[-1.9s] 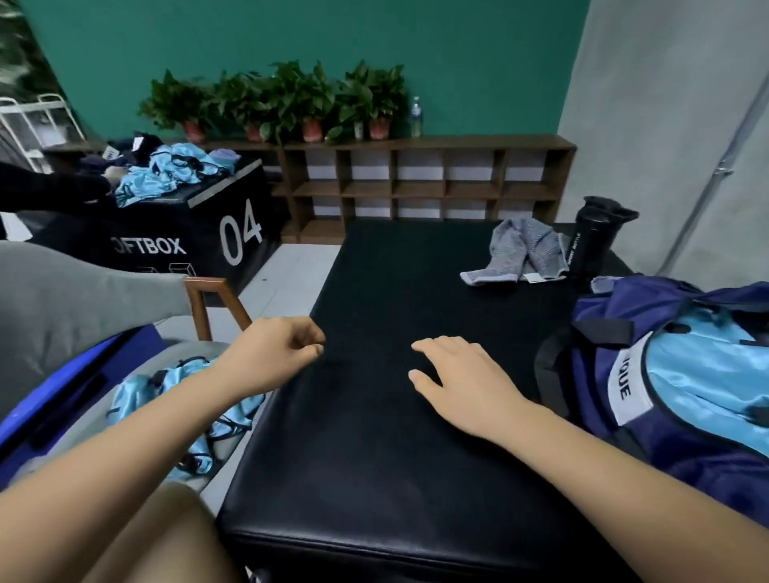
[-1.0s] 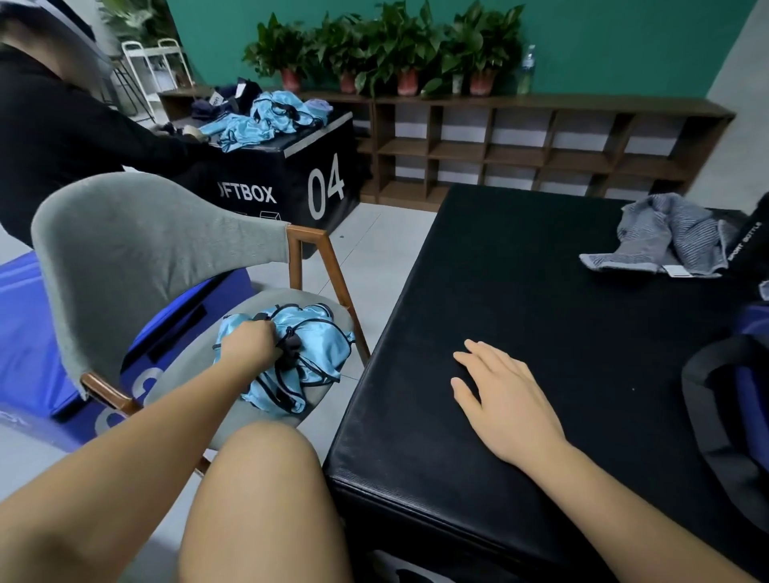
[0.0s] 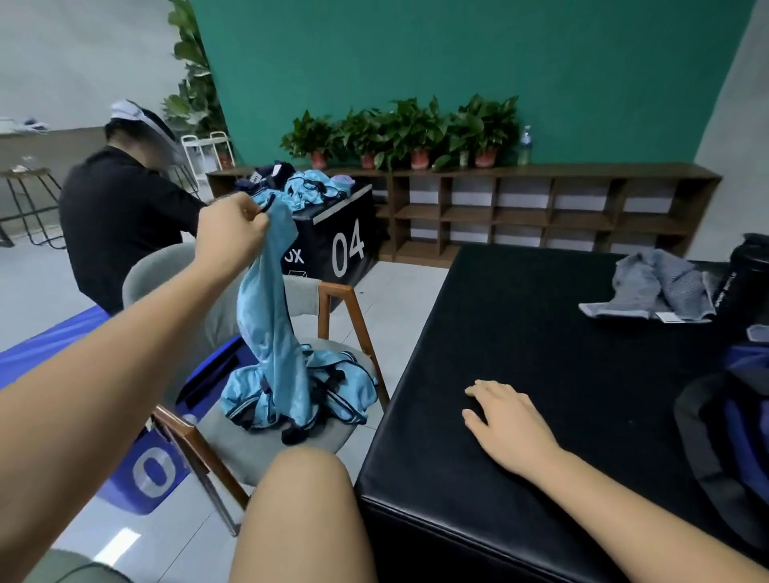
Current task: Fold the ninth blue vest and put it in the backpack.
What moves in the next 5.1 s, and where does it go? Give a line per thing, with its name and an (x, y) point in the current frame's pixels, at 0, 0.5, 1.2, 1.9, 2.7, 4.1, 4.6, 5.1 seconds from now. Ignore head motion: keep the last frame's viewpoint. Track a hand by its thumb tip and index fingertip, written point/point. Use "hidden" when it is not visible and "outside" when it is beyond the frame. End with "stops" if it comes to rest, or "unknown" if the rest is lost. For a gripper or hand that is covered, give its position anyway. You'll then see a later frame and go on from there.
light blue vest with black trim: (276, 337) (297, 287) (371, 325) (384, 396) (535, 436) (718, 332) (588, 371) (560, 349)
left hand: (259, 214)/(258, 217) (270, 59)/(274, 64) outside outside outside unknown
right hand: (467, 406)/(468, 385) (414, 325)/(420, 303) (492, 406)/(490, 400) (500, 428)/(483, 426) outside unknown

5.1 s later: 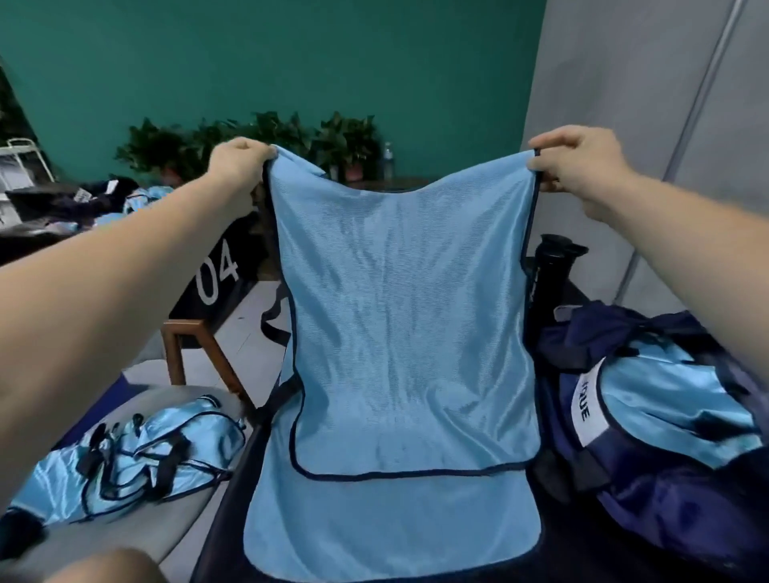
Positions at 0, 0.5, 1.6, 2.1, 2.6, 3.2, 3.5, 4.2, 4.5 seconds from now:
light blue vest with black trim: (402, 361) (397, 375) (395, 400) (395, 403) (400, 404) (398, 405) (398, 406) (395, 407) (391, 412)
left hand: (278, 153)/(271, 159) (304, 228)/(306, 231) (296, 355)/(290, 349) (285, 438)/(270, 441) (274, 456)/(248, 444) (332, 461)/(334, 444) (338, 453)/(340, 449) (321, 430)/(320, 428) (277, 430)/(300, 413)
right hand: (530, 167)/(531, 152) (480, 240)/(479, 228) (461, 388)/(453, 376) (497, 466)/(511, 447) (524, 484)/(520, 460) (511, 461)/(504, 448) (507, 455)/(508, 454) (491, 474)/(475, 458) (500, 475)/(489, 470)

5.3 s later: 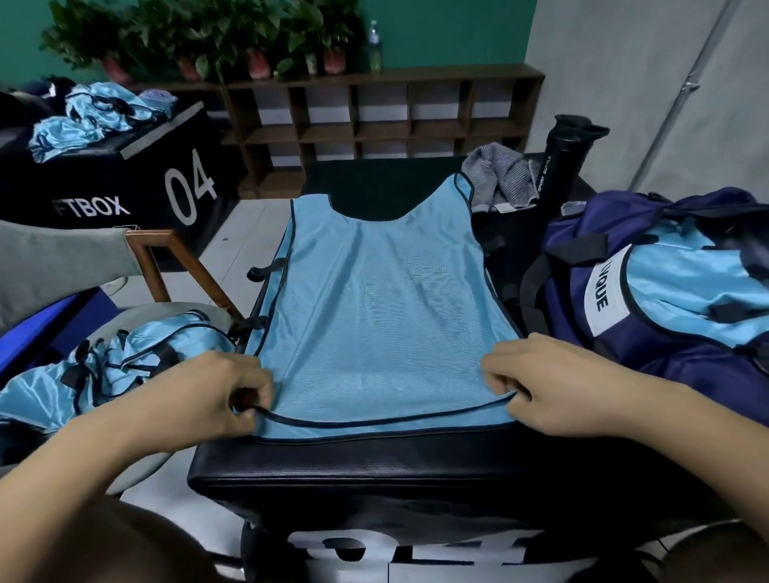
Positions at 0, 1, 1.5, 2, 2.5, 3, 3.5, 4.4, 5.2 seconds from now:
light blue vest with black trim: (382, 319) (380, 320) (382, 319) (380, 319) (384, 302) (398, 295) (407, 290) (412, 291) (387, 300)
left hand: (250, 422)/(260, 415) (248, 443)/(248, 436) (326, 290)/(339, 267) (296, 251)/(298, 252) (293, 197)/(295, 200) (395, 189)/(400, 190) (428, 174)/(424, 174) (431, 179)/(418, 164) (335, 190)/(336, 186)
right hand: (523, 395)/(512, 389) (522, 409)/(510, 407) (422, 291)/(420, 274) (454, 238)/(456, 245) (448, 183)/(461, 192) (443, 175)/(448, 181) (445, 165)/(444, 182) (456, 179)/(466, 175) (435, 197)/(436, 193)

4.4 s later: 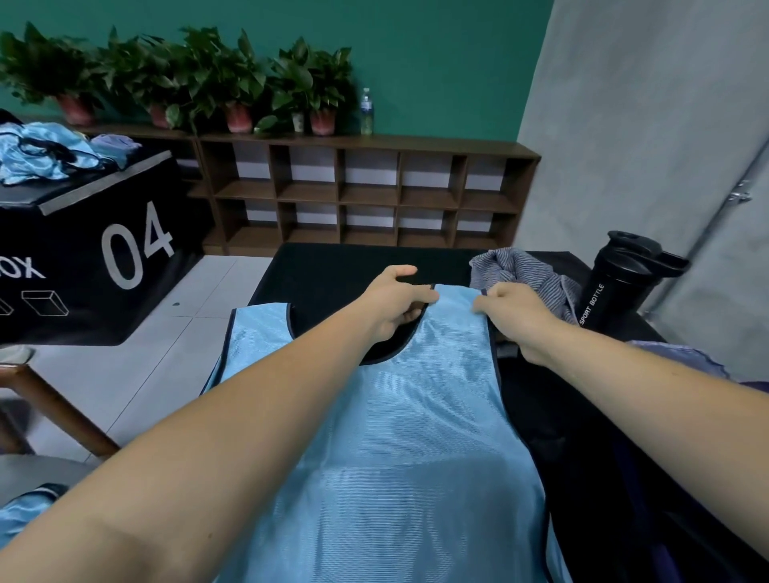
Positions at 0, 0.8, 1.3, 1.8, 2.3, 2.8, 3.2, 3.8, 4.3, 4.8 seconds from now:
light blue vest with black trim: (402, 469) (364, 470) (360, 467) (351, 477) outside outside outside outside outside outside
left hand: (436, 299)/(418, 272) (300, 298)/(302, 292) (262, 313)/(258, 313) (235, 281)/(232, 280) (130, 407)/(117, 420) outside outside outside outside outside
right hand: (473, 306)/(489, 305) (439, 318)/(439, 309) (450, 309)/(456, 308) (461, 281)/(461, 283) (526, 388)/(509, 393) outside outside outside outside outside

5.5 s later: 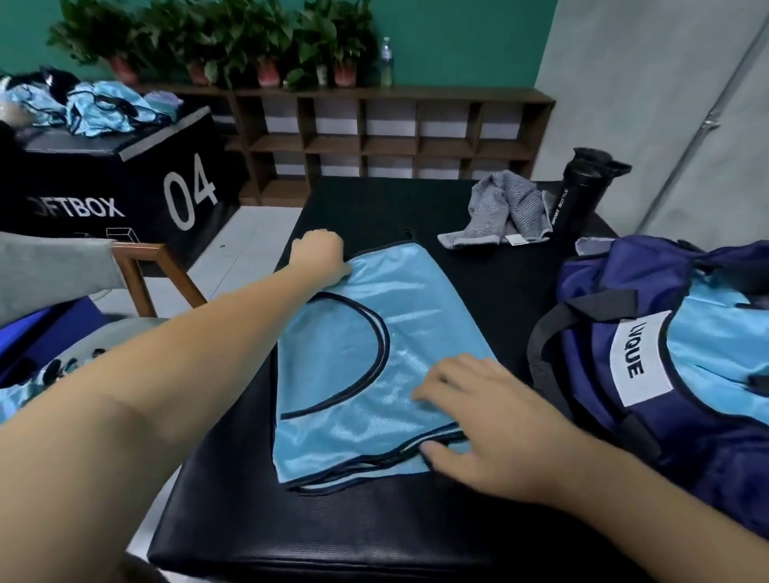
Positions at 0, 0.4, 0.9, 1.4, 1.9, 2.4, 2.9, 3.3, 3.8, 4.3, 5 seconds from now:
light blue vest with black trim: (379, 361) (400, 348) (401, 346) (403, 342) (397, 345) (400, 388) (392, 395) (391, 368) (387, 360) (394, 360) (376, 359)
left hand: (340, 268)/(331, 270) (368, 254)/(361, 249) (385, 272)/(383, 255) (363, 463)/(365, 431) (310, 441)/(313, 428) (306, 429)/(306, 424) (309, 364)/(305, 365) (321, 321)/(313, 321) (325, 303)/(321, 288) (380, 359)/(402, 330) (325, 300)/(331, 283)
right hand: (421, 447)/(414, 402) (477, 471)/(481, 437) (497, 465)/(497, 453) (516, 465)/(502, 448) (505, 443)/(504, 434) (516, 445)/(513, 437) (482, 363)/(479, 349) (451, 318)/(448, 298) (447, 304)/(439, 288) (430, 344)/(432, 327) (368, 352)/(374, 335)

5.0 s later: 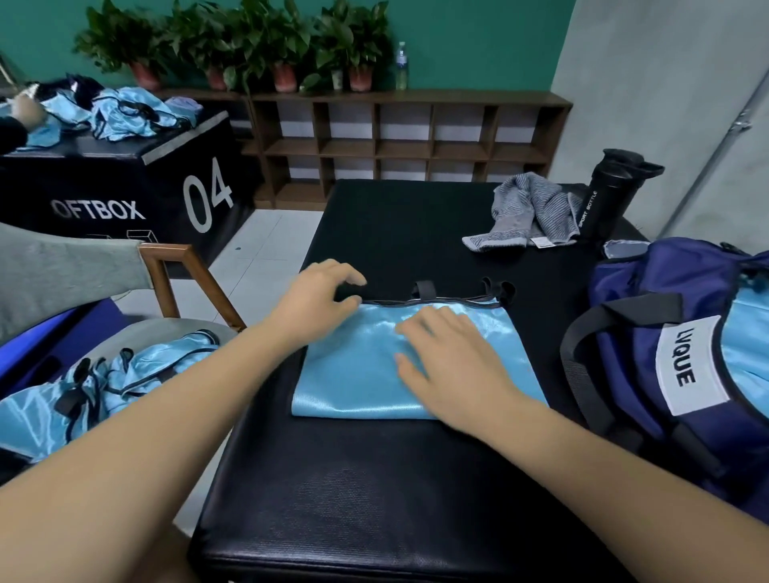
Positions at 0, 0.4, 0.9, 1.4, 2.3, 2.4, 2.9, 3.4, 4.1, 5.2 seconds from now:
light blue vest with black trim: (408, 361) (415, 361) (414, 359) (429, 361) (455, 367) (452, 366) (443, 359) (456, 386) (462, 403) (548, 361)
left hand: (355, 301)/(361, 284) (335, 314)/(325, 307) (330, 310)/(317, 309) (368, 283)/(370, 271) (453, 360)/(456, 321) (453, 393)/(451, 372) (418, 419)/(414, 408) (406, 380)/(413, 391) (408, 354)/(406, 367) (540, 282)/(543, 278)
right hand: (403, 354)/(407, 337) (310, 425)/(327, 398) (318, 428)/(322, 406) (378, 394)/(378, 322) (499, 404)/(492, 356) (490, 415)/(476, 373) (476, 437)/(463, 396) (500, 423)/(496, 398) (500, 372)/(532, 393) (553, 335)/(537, 252)

